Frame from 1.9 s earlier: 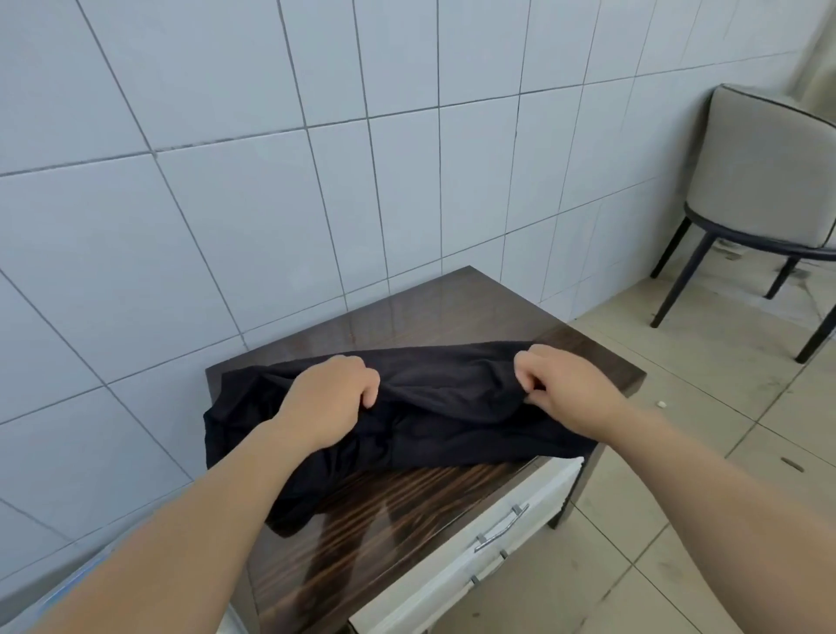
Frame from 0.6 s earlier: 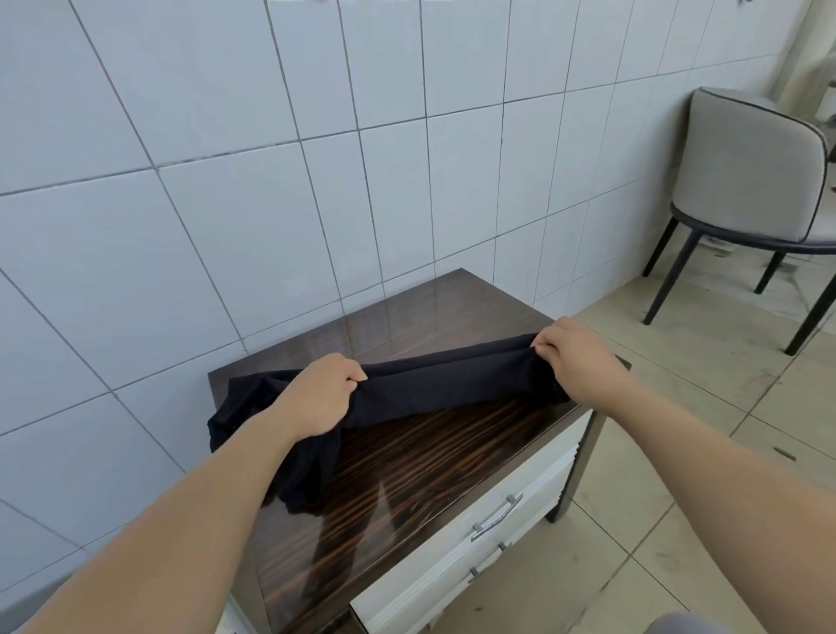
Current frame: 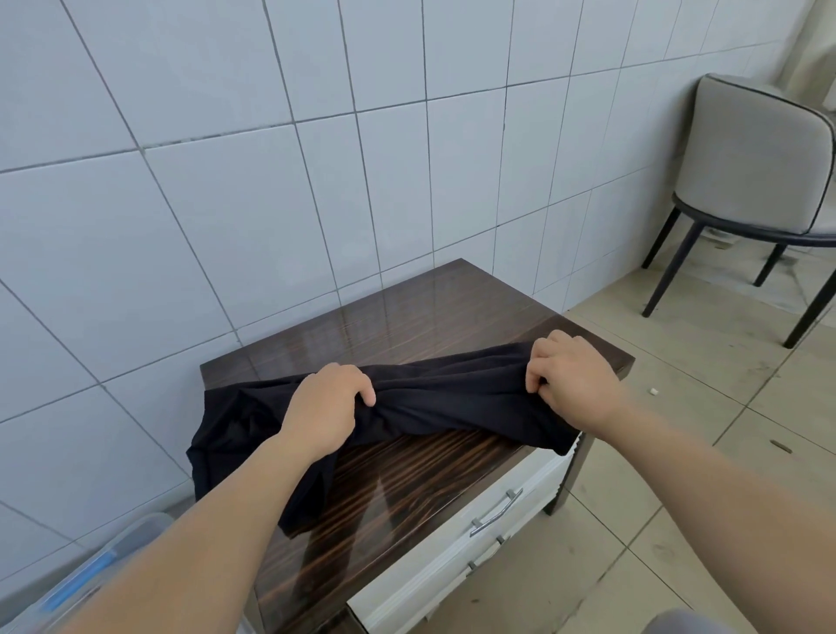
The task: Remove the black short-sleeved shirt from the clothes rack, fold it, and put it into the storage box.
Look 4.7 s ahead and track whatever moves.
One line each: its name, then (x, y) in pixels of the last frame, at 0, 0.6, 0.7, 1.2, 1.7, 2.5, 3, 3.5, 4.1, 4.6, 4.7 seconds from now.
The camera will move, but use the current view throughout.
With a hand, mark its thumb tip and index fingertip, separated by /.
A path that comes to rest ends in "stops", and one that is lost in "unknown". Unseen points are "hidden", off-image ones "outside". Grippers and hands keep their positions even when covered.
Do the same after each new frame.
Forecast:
black short-sleeved shirt: (385, 408) (381, 413) (382, 413) (387, 406) (397, 410) (385, 404) (379, 365) (352, 356) (380, 342) (429, 398) (411, 412)
left hand: (338, 395)/(373, 397) (358, 398)/(390, 386) (356, 400)/(391, 392) (376, 394)/(379, 401) (393, 417)/(392, 407) (358, 386)/(368, 380) (301, 326)/(321, 318) (257, 295)/(293, 296) (291, 305)/(315, 294) (416, 436)/(428, 428) (396, 403)/(402, 384)
right hand: (542, 395)/(534, 398) (540, 378)/(524, 372) (542, 356)/(524, 357) (545, 408)/(536, 403) (516, 398)/(514, 391) (537, 401)/(538, 398) (533, 294)/(534, 299) (527, 246)/(521, 254) (556, 235)/(538, 228) (574, 369)/(591, 391) (550, 358)/(586, 377)

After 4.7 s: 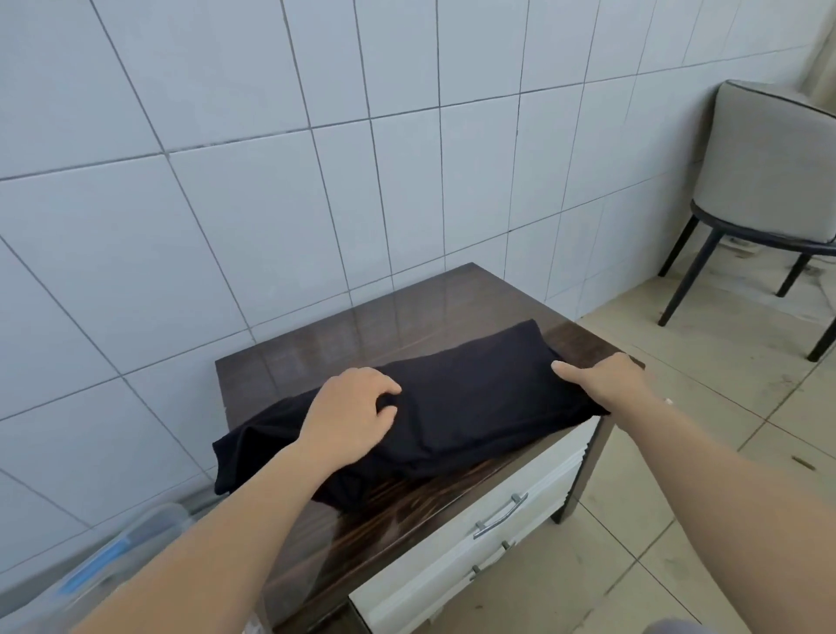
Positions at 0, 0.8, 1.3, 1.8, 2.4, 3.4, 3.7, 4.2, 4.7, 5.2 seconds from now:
black short-sleeved shirt: (415, 412) (417, 412) (436, 402) (391, 395) (422, 419) (425, 406) (429, 418) (382, 455) (375, 450) (365, 432)
left hand: (401, 402)/(407, 384) (268, 394)/(244, 378) (279, 411)/(272, 414) (246, 396)/(249, 412) (248, 451)/(261, 394) (252, 404)/(260, 399) (291, 464)/(314, 416) (255, 447)/(291, 435) (196, 428)/(235, 411) (236, 456)/(237, 453)
right hand: (556, 362)/(592, 382) (402, 396)/(404, 361) (325, 485)/(371, 452) (374, 444)/(361, 458) (325, 451)/(327, 416) (339, 396)/(336, 374) (344, 422)/(341, 407) (314, 426)/(369, 444) (375, 377)/(339, 377) (356, 462)/(372, 447)

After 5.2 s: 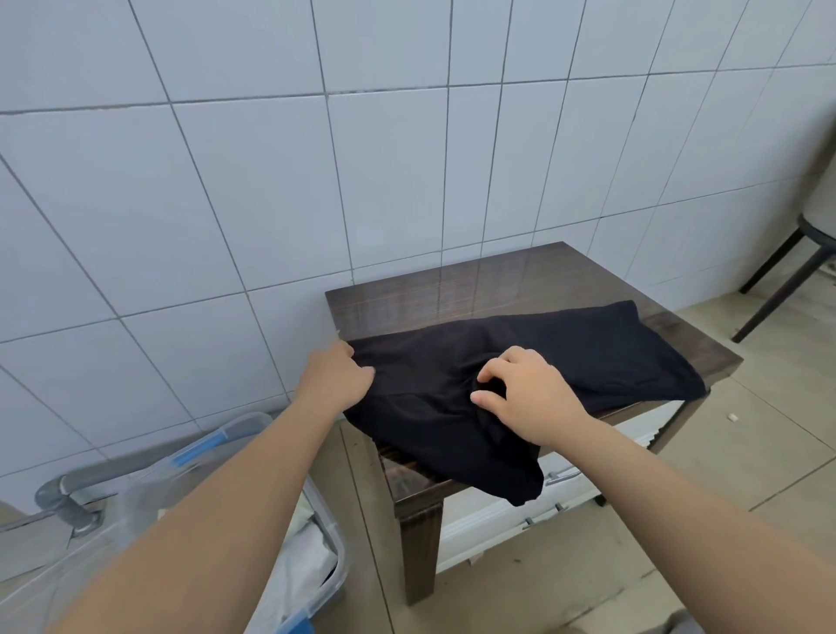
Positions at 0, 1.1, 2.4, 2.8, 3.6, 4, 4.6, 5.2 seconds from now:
black short-sleeved shirt: (477, 366) (501, 351) (492, 370) (500, 364) (517, 340) (499, 363) (501, 351) (500, 339)
left hand: (360, 367)/(359, 366) (456, 405)/(471, 397) (390, 368)/(396, 327) (379, 364)/(392, 368) (398, 361)/(400, 375) (400, 362)/(406, 368) (439, 367)/(435, 365) (421, 333)/(420, 323)
right hand: (472, 387)/(482, 379) (510, 372)/(512, 359) (495, 347)/(502, 325) (519, 367)/(506, 350) (490, 405)/(484, 362) (483, 326)/(473, 332) (497, 374)/(501, 359) (489, 341)/(493, 331)

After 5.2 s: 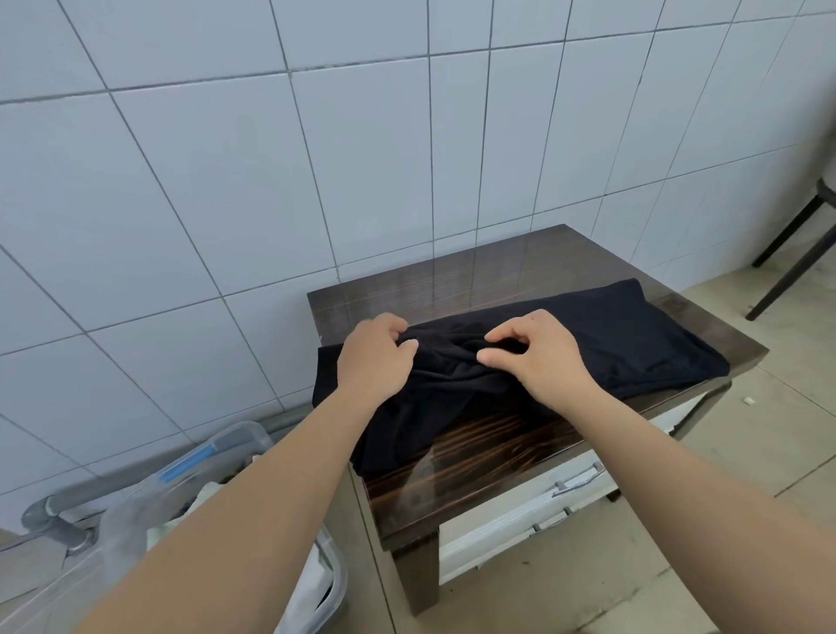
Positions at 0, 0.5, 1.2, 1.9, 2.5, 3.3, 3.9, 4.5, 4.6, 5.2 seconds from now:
black short-sleeved shirt: (496, 342) (503, 363) (487, 365) (528, 358) (512, 365) (479, 343) (512, 379) (510, 376) (498, 378) (443, 378)
left hand: (408, 339)/(407, 327) (442, 333)/(428, 335) (424, 318)/(392, 349) (355, 358)/(324, 368) (386, 406)/(362, 372) (573, 368)/(545, 319) (497, 387)/(476, 338) (494, 395)/(482, 348) (494, 397)/(484, 350) (418, 363)/(392, 354)
right hand: (484, 346)/(488, 333) (503, 321)/(506, 323) (486, 321)/(499, 331) (421, 361)/(426, 336) (391, 402)/(400, 363) (584, 318)/(558, 349) (532, 363)/(515, 331) (574, 341)/(578, 322) (537, 336)/(545, 292) (445, 377)/(460, 338)

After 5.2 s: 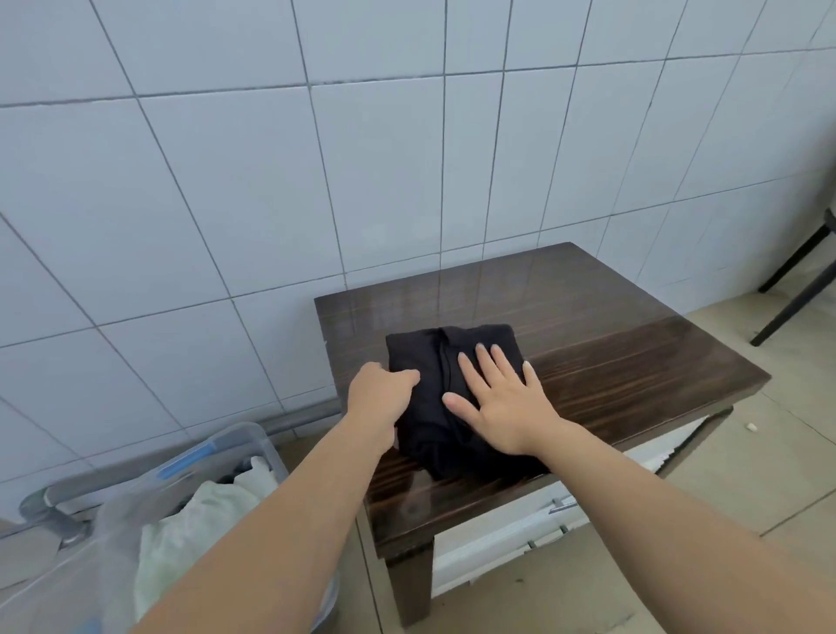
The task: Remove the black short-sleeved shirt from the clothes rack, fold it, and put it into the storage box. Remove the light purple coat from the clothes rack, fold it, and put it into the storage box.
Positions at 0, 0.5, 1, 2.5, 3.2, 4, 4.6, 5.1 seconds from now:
black short-sleeved shirt: (444, 390) (377, 381) (179, 468) (217, 501) hidden hidden hidden hidden
left hand: (420, 373)/(395, 363) (349, 356)/(356, 363) (146, 449)/(162, 448) (206, 507)/(201, 506) outside unknown
right hand: (446, 388)/(463, 350) (371, 394)/(375, 375) (200, 438)/(195, 429) (232, 489)/(234, 484) outside/(475, 39) unknown

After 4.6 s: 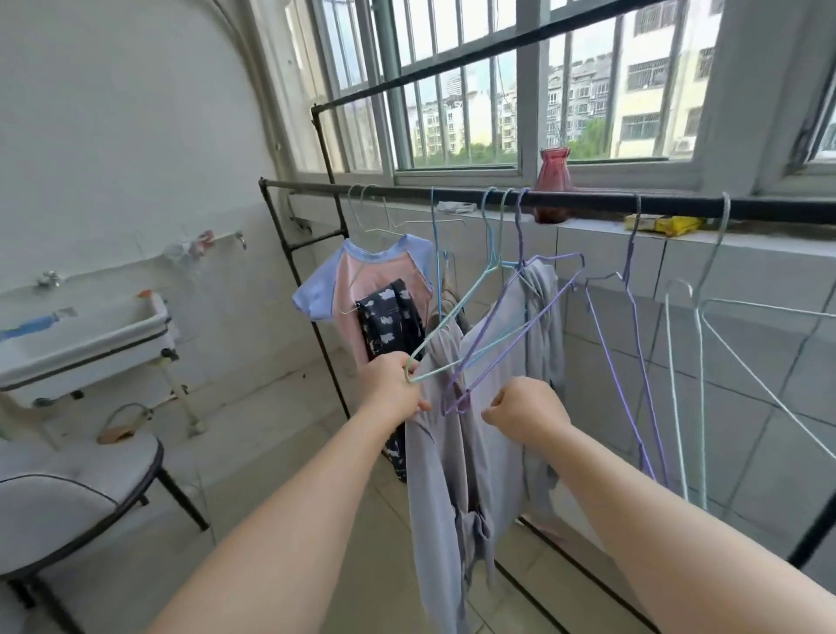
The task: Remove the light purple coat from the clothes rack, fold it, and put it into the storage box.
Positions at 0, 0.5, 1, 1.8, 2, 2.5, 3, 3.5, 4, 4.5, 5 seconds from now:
light purple coat: (481, 425) (441, 406) (394, 422) (276, 458) (240, 460) outside hidden hidden outside outside hidden
left hand: (408, 380)/(418, 376) (371, 363)/(377, 361) (369, 344)/(362, 353) (279, 329)/(283, 330) (194, 308)/(196, 309) outside unknown
right hand: (489, 408)/(503, 417) (401, 444)/(451, 400) (324, 383)/(329, 367) (277, 385)/(293, 353) (243, 396)/(257, 384) (141, 480)/(138, 469) outside unknown

